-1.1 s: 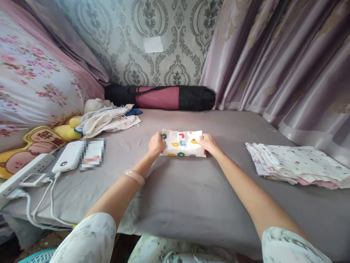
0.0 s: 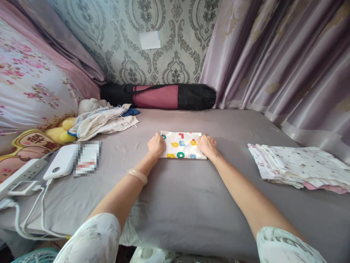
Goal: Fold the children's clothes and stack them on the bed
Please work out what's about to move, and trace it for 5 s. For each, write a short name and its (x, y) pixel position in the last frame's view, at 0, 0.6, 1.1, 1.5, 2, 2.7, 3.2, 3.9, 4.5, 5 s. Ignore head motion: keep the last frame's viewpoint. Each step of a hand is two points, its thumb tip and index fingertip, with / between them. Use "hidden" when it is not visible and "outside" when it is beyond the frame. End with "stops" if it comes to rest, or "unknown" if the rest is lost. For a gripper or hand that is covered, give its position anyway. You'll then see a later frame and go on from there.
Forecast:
left hand: (162, 137)/(160, 139) (161, 136)/(158, 137) (178, 141)/(177, 134) (177, 141)/(175, 135) (173, 140)/(169, 134) (178, 145)/(174, 139) (174, 146)/(171, 138) (173, 140)/(170, 134) (179, 141)/(178, 135) (175, 139)/(174, 133)
right hand: (201, 138)/(202, 140) (202, 135)/(204, 138) (180, 143)/(179, 135) (180, 142)/(180, 135) (187, 140)/(192, 134) (182, 145)/(184, 137) (190, 145)/(193, 138) (189, 139)/(192, 134) (183, 139)/(183, 133) (180, 140)/(179, 133)

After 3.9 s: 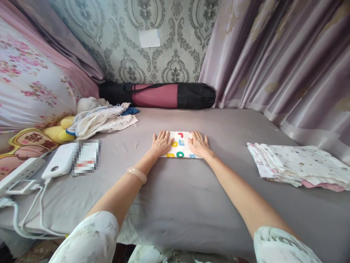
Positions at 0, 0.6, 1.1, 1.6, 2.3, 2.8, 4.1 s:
left hand: (173, 139)/(169, 133) (179, 139)/(178, 134) (175, 138)/(173, 132) (175, 143)/(172, 135) (174, 147)/(170, 139) (169, 148)/(166, 140) (154, 145)/(152, 139)
right hand: (189, 138)/(192, 133) (182, 138)/(183, 132) (179, 139)/(178, 132) (178, 142)/(177, 134) (181, 146)/(181, 137) (188, 145)/(190, 137) (177, 142)/(178, 136)

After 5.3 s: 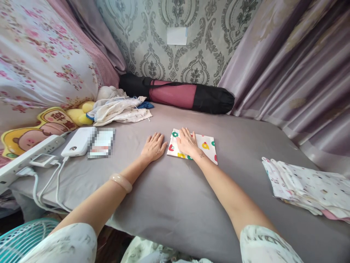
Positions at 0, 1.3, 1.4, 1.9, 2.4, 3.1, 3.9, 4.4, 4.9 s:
right hand: (178, 138)/(180, 131) (168, 141)/(171, 133) (167, 144)/(170, 136) (173, 142)/(176, 134) (179, 143)/(181, 135) unknown

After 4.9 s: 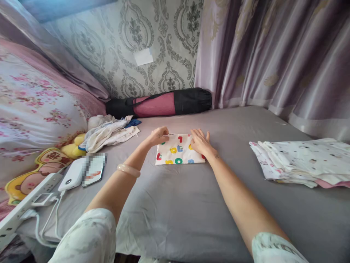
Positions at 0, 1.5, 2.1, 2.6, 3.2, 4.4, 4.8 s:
white children's garment with colorful letters: (180, 149) (179, 152) (177, 142) (177, 147) stops
left hand: (168, 138)/(168, 136) (159, 140)/(159, 140) (156, 149)/(163, 149) (154, 155)/(163, 155) (176, 149)/(174, 142) (175, 142)/(173, 136) (176, 143)/(177, 137)
right hand: (194, 139)/(190, 131) (195, 135)/(193, 136) (194, 147)/(188, 149) unknown

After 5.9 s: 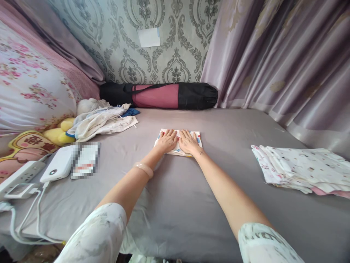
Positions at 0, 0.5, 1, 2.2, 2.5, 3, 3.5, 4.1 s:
left hand: (177, 138)/(178, 133) (174, 136)/(170, 131) (168, 136)/(166, 132) (157, 140)/(158, 134) (156, 140)/(158, 134) (155, 139)/(156, 133) (153, 135)/(154, 131) (165, 143)/(166, 137)
right hand: (180, 138)/(180, 131) (183, 137)/(186, 131) (189, 137)/(194, 132) (174, 139)/(177, 132) (170, 136)/(174, 131) (165, 137)/(169, 131) (156, 137)/(160, 131) (168, 136)/(168, 131)

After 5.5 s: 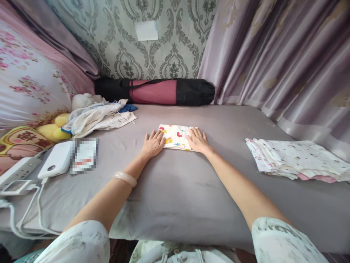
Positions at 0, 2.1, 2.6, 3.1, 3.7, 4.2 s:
white children's garment with colorful letters: (180, 138) (247, 140) (301, 148) (299, 151) (296, 153) (295, 155)
left hand: (164, 139)/(164, 133) (225, 132)/(217, 130) (276, 141)/(270, 140) unknown
right hand: (188, 135)/(189, 130) (272, 138)/(289, 137) (342, 149)/(349, 150) (349, 151)/outside (338, 153)/(337, 150) (323, 142)/(316, 139)

